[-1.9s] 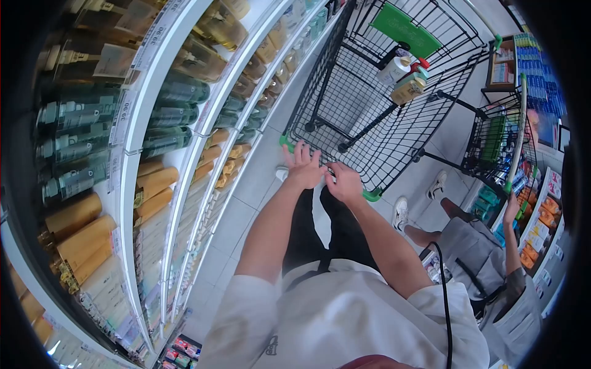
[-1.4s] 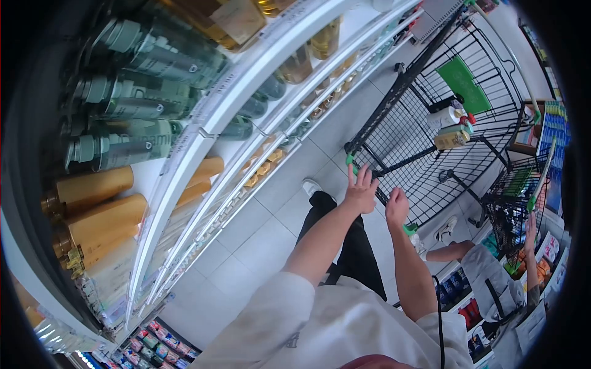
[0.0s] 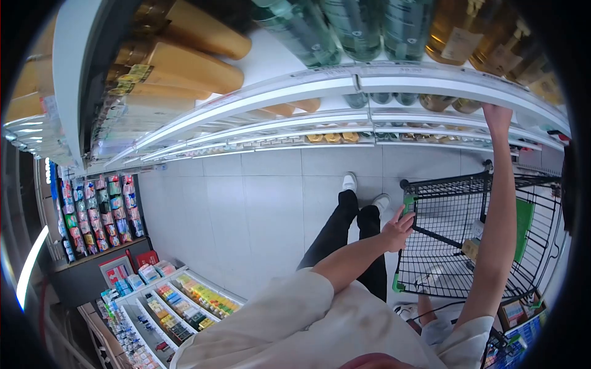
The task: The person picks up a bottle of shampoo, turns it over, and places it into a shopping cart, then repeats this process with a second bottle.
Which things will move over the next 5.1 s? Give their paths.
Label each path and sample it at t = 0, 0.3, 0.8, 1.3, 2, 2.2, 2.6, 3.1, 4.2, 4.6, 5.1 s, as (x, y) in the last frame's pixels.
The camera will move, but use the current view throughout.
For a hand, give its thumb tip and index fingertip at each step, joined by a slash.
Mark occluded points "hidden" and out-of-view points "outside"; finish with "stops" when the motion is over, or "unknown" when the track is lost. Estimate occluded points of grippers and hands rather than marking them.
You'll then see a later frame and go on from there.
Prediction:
black wire shopping cart with green trim: (476, 235) (472, 238) (470, 240) (466, 240) (470, 236) (453, 249) stops
clear yellow shampoo bottle with gold pump: (466, 105) (466, 105) (488, 109) (505, 131) (443, 274) (373, 276) (280, 276) (219, 236) (268, 219) (250, 217) (228, 236)
left hand: (404, 248)/(408, 230) (408, 254)/(413, 234) (411, 257)/(415, 239) (410, 258)/(415, 240) (404, 236)/(400, 241) (357, 237)/(362, 238) (284, 285)/(286, 246) (201, 249)/(245, 232) (224, 215)/(266, 211) (210, 224)/(246, 215) (208, 266)/(203, 208)
right hand: (484, 93)/(489, 86) (485, 83)/(489, 79) (507, 99)/(517, 100) (527, 134)/(529, 137) (459, 279)/(463, 283) (369, 293)/(385, 293) (244, 284)/(252, 285) (209, 252)/(224, 222) (247, 267)/(286, 222) (228, 265)/(257, 226) (207, 282)/(223, 234)

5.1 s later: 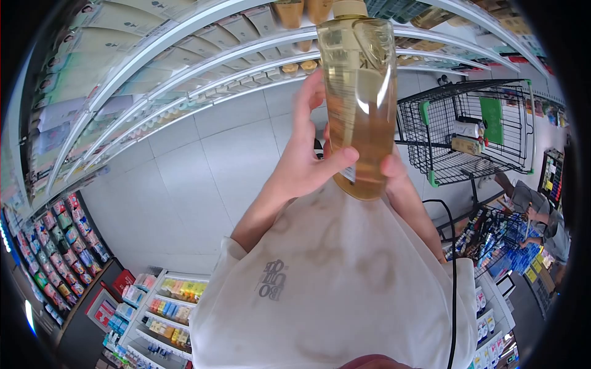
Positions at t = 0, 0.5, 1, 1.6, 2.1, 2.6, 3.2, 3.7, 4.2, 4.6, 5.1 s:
clear yellow shampoo bottle with gold pump: (360, 103) (360, 114) (378, 120) (361, 126) (347, 121) (298, 106) (286, 126) (287, 129) (288, 122) stops
left hand: (357, 151)/(314, 70) (367, 156)/(317, 69) (367, 125)/(322, 64) (339, 90)/(316, 68) (266, 78)/(306, 67) (273, 94)/(296, 61) (206, 122)/(275, 57) (209, 123)/(285, 58) (214, 109)/(288, 59) (221, 106)/(291, 60) (208, 107)/(282, 52)
right hand: (391, 161)/(340, 109) (431, 158)/(337, 144) (441, 155)/(352, 145) (427, 161)/(335, 152) (421, 159)/(335, 148) (321, 175)/(337, 96) (343, 189)/(335, 119) (345, 186)/(340, 121) (324, 215)/(306, 155) (320, 222)/(302, 161) (349, 198)/(345, 135)

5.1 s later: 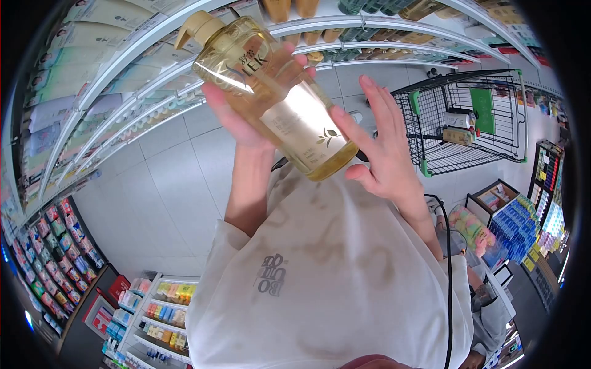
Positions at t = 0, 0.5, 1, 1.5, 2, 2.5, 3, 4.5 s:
clear yellow shampoo bottle with gold pump: (275, 99) (267, 98) (281, 95) (296, 101) (294, 93) (291, 100) (286, 104) (280, 101)
left hand: (194, 88)/(269, 35) (184, 97)/(261, 32) (201, 90)/(280, 32) (217, 88)/(298, 37) (225, 81)/(297, 38) (204, 86)/(287, 33) (198, 96)/(283, 30) (206, 79)/(285, 38)
right hand: (341, 178)/(335, 114) (339, 193)/(333, 119) (322, 198)/(305, 144) (328, 168)/(341, 83) (318, 188)/(296, 136) (394, 184)/(402, 172) (406, 161)/(401, 155) (374, 128)/(379, 106)

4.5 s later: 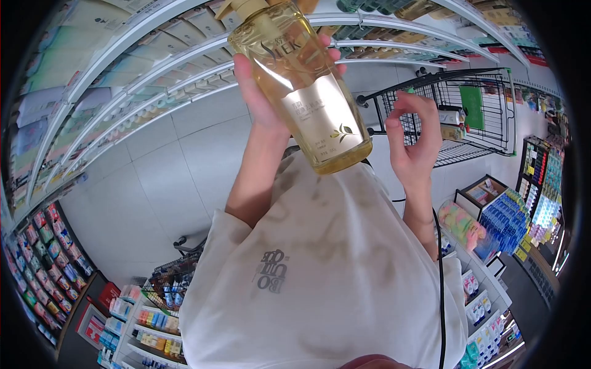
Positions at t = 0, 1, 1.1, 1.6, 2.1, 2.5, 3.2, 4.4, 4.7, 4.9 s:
black wire shopping cart with green trim: (448, 117) (448, 117) (448, 117) (448, 117) (448, 117) (448, 117) (445, 122) (422, 132) stops
clear yellow shampoo bottle with gold pump: (300, 88) (438, 113) (443, 120) (472, 147) (488, 165) (503, 172) (492, 167) (439, 132) stops
left hand: (221, 59)/(307, 24) (458, 107)/(458, 102) (469, 116)/(465, 109) (486, 169)/(486, 132) (491, 184)/(506, 150) (448, 166)/(453, 157) (451, 145)/(451, 141) (413, 110)/(415, 110) stops
right hand: (392, 119)/(400, 97) (470, 76)/(475, 77) (473, 82)/(475, 83) (501, 136)/(500, 136) (513, 167)/(515, 168) (524, 174)/(524, 178) (514, 171)/(516, 174) (451, 131)/(453, 137) stops

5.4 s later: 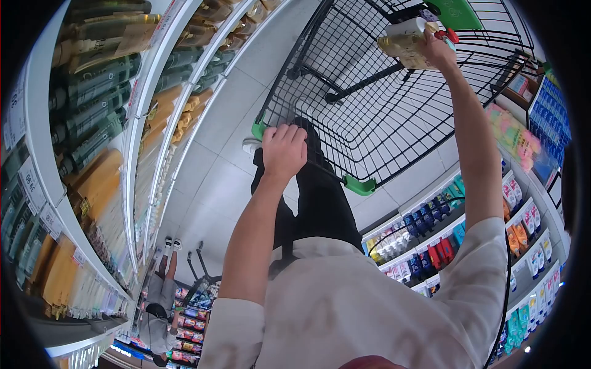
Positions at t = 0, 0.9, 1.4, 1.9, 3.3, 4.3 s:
black wire shopping cart with green trim: (383, 81) (384, 72) (388, 64) (391, 78) (391, 73) (393, 83)
left hand: (300, 139)/(302, 139) (298, 138)/(299, 137) (299, 140)/(298, 139) (281, 145)/(280, 144) (296, 149)/(292, 150) (297, 152)/(295, 153)
right hand: (419, 39)/(423, 31) (334, 141)/(336, 123) (302, 165)/(303, 141) (290, 165)/(296, 157) (304, 165)/(313, 159) (306, 165)/(315, 160)

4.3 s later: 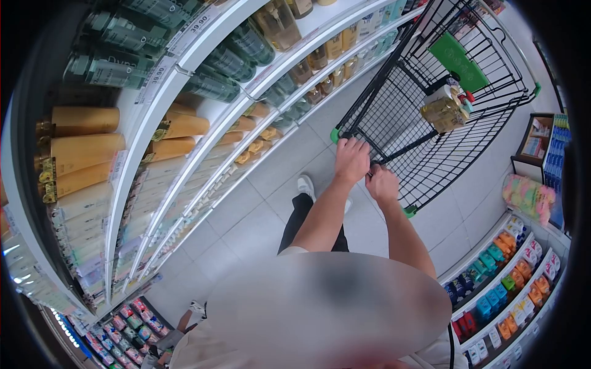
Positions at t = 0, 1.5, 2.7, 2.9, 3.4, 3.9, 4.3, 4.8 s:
black wire shopping cart with green trim: (429, 111) (420, 112) (415, 107) (416, 107) stops
left hand: (368, 153)/(366, 153) (218, 74)/(206, 87) (235, 86)/(211, 73) (232, 84)/(210, 75) (240, 73)/(210, 64) (219, 96)/(195, 90) (206, 71)/(189, 72) (203, 83)/(184, 82)
right hand: (369, 174)/(375, 172) (358, 177)/(364, 177) stops

